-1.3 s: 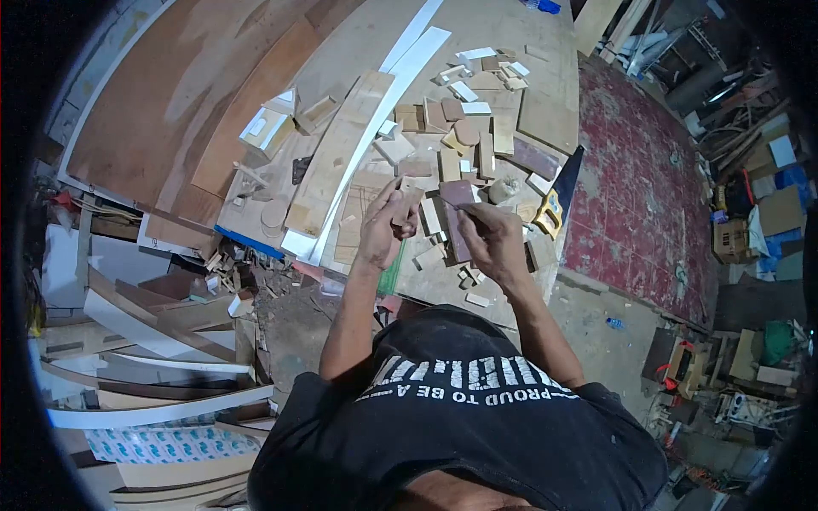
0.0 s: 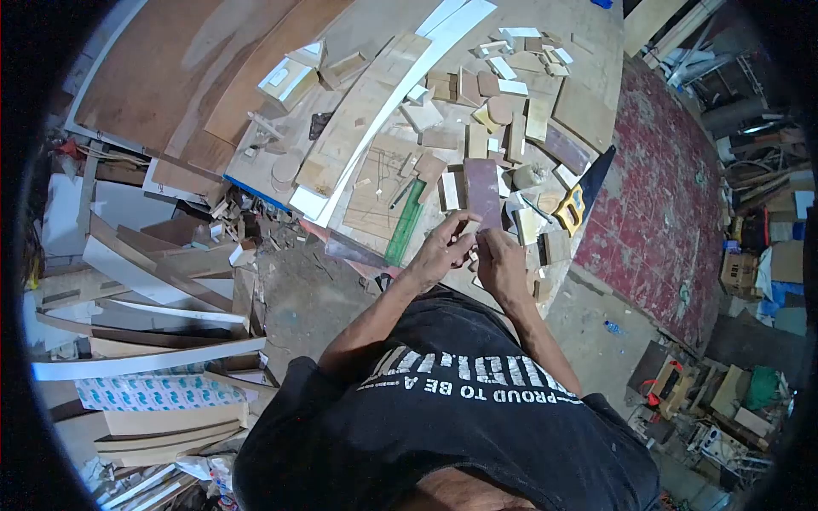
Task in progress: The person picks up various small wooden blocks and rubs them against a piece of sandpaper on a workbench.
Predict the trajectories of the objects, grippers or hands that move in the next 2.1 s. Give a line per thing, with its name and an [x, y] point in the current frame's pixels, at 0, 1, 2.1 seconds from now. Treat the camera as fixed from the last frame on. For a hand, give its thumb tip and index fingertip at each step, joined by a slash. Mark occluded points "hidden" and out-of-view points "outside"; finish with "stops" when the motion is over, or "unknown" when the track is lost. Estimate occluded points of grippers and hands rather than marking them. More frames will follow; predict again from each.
left hand: [477, 236]/[482, 218] [470, 222]/[477, 213] [466, 220]/[471, 216]

